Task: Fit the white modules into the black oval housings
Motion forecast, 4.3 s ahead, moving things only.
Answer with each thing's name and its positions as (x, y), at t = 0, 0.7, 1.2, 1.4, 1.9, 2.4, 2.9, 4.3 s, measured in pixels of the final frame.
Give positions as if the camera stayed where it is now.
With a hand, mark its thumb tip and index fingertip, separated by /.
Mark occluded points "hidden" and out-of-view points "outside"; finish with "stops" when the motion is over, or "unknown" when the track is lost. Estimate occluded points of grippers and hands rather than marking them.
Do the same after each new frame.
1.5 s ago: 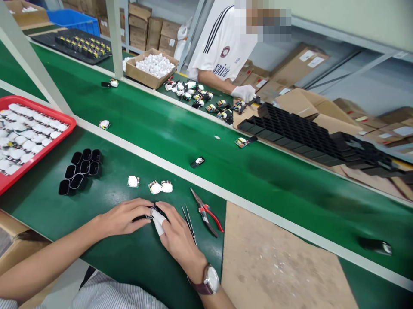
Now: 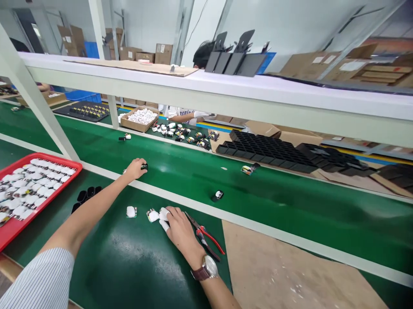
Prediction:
black oval housing: (144, 167) (284, 217) stops
black oval housing: hidden hidden hidden hidden (145, 240) (149, 238) (151, 249) (151, 255)
white module: (145, 165) (288, 216) stops
white module: (153, 215) (153, 215) (153, 229) (158, 234) (156, 236) (162, 249) (175, 256) (159, 251)
white module: (164, 212) (166, 221) (170, 213) stops
white module: (120, 199) (146, 241) (140, 231) stops
left hand: (147, 169)/(145, 164) (144, 242)/(154, 230) (102, 216)/(103, 207) (101, 210)/(104, 204) (141, 261)/(149, 261) (144, 251)/(151, 236) (150, 257)/(161, 235) (154, 265)/(161, 235)
right hand: (168, 221)/(162, 215) (168, 222)/(166, 214) (157, 237)/(150, 228) (160, 239)/(157, 227) (161, 245)/(156, 234) (167, 257)/(163, 235) (177, 262)/(175, 243) (167, 265)/(158, 254)

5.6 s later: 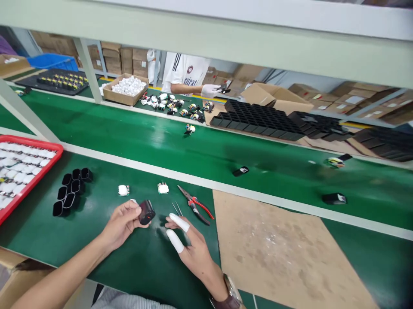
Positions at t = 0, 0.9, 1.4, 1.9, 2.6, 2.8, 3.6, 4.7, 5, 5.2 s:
black oval housing: (146, 212) (127, 146) (235, 179) stops
black oval housing: hidden hidden (58, 207) (143, 226) (144, 213) (140, 212) (142, 215) (146, 217) stops
white module: hidden (127, 143) (237, 177) stops
white module: (163, 188) (159, 190) (164, 201) (160, 210) (161, 217) (161, 217) (148, 217) stops
left hand: (142, 210)/(140, 213) (128, 148)/(125, 145) (75, 205)/(69, 201) (147, 226)/(143, 230) (142, 217)/(156, 207) (146, 221)/(153, 219) (145, 221)/(150, 201) (144, 224)/(148, 225) stops
right hand: (172, 232)/(170, 214) (161, 196)/(159, 193) (166, 206)/(162, 201) (163, 214)/(158, 202) (168, 224)/(164, 210) (169, 225)/(165, 211) (159, 226)/(150, 215) (153, 225)/(145, 215) (156, 226)/(147, 215) (167, 224)/(162, 211)

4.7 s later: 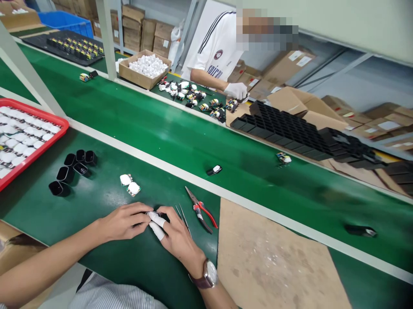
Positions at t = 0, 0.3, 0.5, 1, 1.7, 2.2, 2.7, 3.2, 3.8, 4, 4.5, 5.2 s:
black oval housing: (151, 217) (150, 216) (152, 216) (153, 143) (264, 199) stops
black oval housing: hidden hidden hidden hidden (73, 174) (138, 210) (143, 206) (145, 204) (145, 209) (145, 212) (146, 213) (142, 212)
white module: (153, 215) (152, 214) (153, 214) (153, 141) (267, 195) stops
white module: (134, 189) (134, 189) (134, 189) (134, 189) (136, 187) (161, 220) (162, 216) (163, 216) (159, 215) (155, 217) (152, 215) (149, 210)
left hand: (146, 222)/(151, 224) (149, 222)/(151, 224) (149, 221)/(148, 222) (154, 143)/(148, 145) (85, 175)/(79, 174) (138, 212)/(145, 209) (147, 216)/(153, 191) (147, 211)/(157, 192) (149, 220)/(154, 204) (150, 219)/(155, 206) (148, 217)/(155, 206) (145, 218)/(154, 207)
right hand: (155, 225)/(149, 212) (158, 226)/(150, 213) (171, 226)/(168, 212) (196, 217)/(185, 209) (136, 196)/(136, 189) (163, 226)/(161, 209) (167, 223)/(164, 210) (167, 222)/(167, 208) (162, 223)/(164, 205) (160, 225)/(160, 207) (160, 225)/(155, 204) (152, 223)/(148, 216)

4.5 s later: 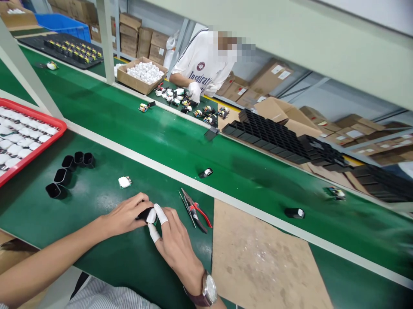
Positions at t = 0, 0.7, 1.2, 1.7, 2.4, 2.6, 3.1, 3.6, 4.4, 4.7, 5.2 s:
black oval housing: (145, 215) (143, 214) (149, 218) (149, 214) (145, 217) (145, 217) (145, 217) (147, 216) (153, 213) (155, 209) (156, 196)
white module: (152, 215) (149, 212) (150, 215) (150, 212) (148, 216) (148, 216) (148, 215) (150, 214) (154, 211) (157, 208) (155, 192)
metal tweezers: (188, 209) (188, 209) (188, 209) (175, 209) (159, 217) (159, 217) (160, 217) (163, 216) (166, 204) (166, 202) (172, 212)
left hand: (146, 218)/(154, 207) (144, 219)/(153, 208) (143, 220)/(144, 219) (146, 225)/(152, 206) (149, 228)/(152, 202) (149, 229)/(152, 203) (147, 225)/(153, 203) (147, 223)/(155, 203) (145, 221)/(150, 216) (146, 219)/(148, 221) (144, 193)/(139, 193)
right hand: (159, 225)/(154, 205) (151, 224)/(147, 217) (166, 219)/(166, 204) (183, 220)/(174, 207) (169, 229)/(162, 232) (168, 228)/(160, 230) (172, 227)/(165, 232) (177, 229)/(170, 232) (160, 222)/(156, 212) (158, 221)/(152, 210) (175, 220)/(172, 208)

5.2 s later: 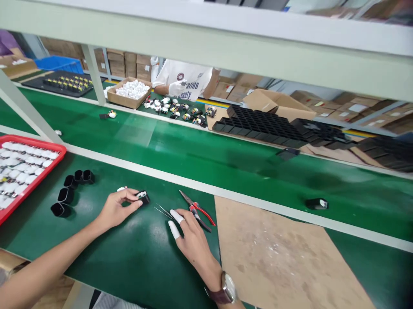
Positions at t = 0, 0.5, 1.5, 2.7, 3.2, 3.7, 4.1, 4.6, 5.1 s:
black oval housing: (143, 198) (130, 151) (248, 188) stops
black oval housing: (70, 182) (70, 182) (132, 206) (135, 218) (136, 218) (136, 221) (134, 219) (140, 217) (148, 202)
white module: (142, 195) (131, 149) (250, 186) stops
white module: (121, 189) (121, 189) (162, 211) (160, 219) (145, 221) (141, 221) (141, 216) (142, 215) (149, 200)
metal tweezers: (165, 213) (177, 209) stops
left hand: (140, 200)/(136, 200) (131, 151)/(129, 150) (134, 213)/(134, 211) (138, 229)/(147, 207) (143, 226)/(147, 211) (142, 226)/(148, 214) (141, 226)/(148, 214) (141, 223)/(141, 226) (144, 202)/(142, 206)
right hand: (174, 223)/(169, 211) (181, 220)/(174, 213) (158, 216)/(157, 202) (164, 225)/(163, 212) (154, 229)/(150, 212) (151, 229)/(143, 212) (152, 228)/(142, 218) (150, 226)/(144, 216) (188, 223)/(176, 212)

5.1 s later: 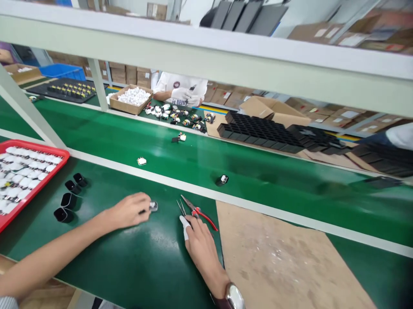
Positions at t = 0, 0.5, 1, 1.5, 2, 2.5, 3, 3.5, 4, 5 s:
black oval housing: (152, 207) (132, 152) (130, 159) stops
black oval housing: (63, 215) (61, 216) (59, 216) (114, 217) (141, 209) (139, 215) (140, 221) (140, 222) (140, 224) (144, 225)
white module: (153, 205) (132, 150) (129, 157) stops
white module: (141, 161) (141, 161) (155, 170) (144, 222) (154, 218) (155, 212) (142, 213) (141, 214) (140, 212) (148, 220)
metal tweezers: (181, 209) (181, 209) (181, 209) (181, 209) (181, 209) (181, 209) (181, 209) (181, 209) (181, 209) (171, 216)
left hand: (147, 207)/(145, 210) (131, 156)/(127, 153) (60, 218)/(50, 205) (111, 226)/(111, 226) (141, 222)/(147, 197) (143, 223)/(146, 197) (144, 226)/(150, 211) (142, 226)/(150, 212) (144, 229)/(152, 215) (148, 235)/(154, 215)
right hand: (191, 228)/(179, 217) (181, 218)/(176, 206) (152, 168)/(156, 161) (149, 222)/(144, 210) (160, 225)/(159, 209) (164, 224)/(162, 211) (156, 228)/(151, 216) (154, 227)/(147, 219) (151, 230)/(147, 218) (179, 226)/(171, 217)

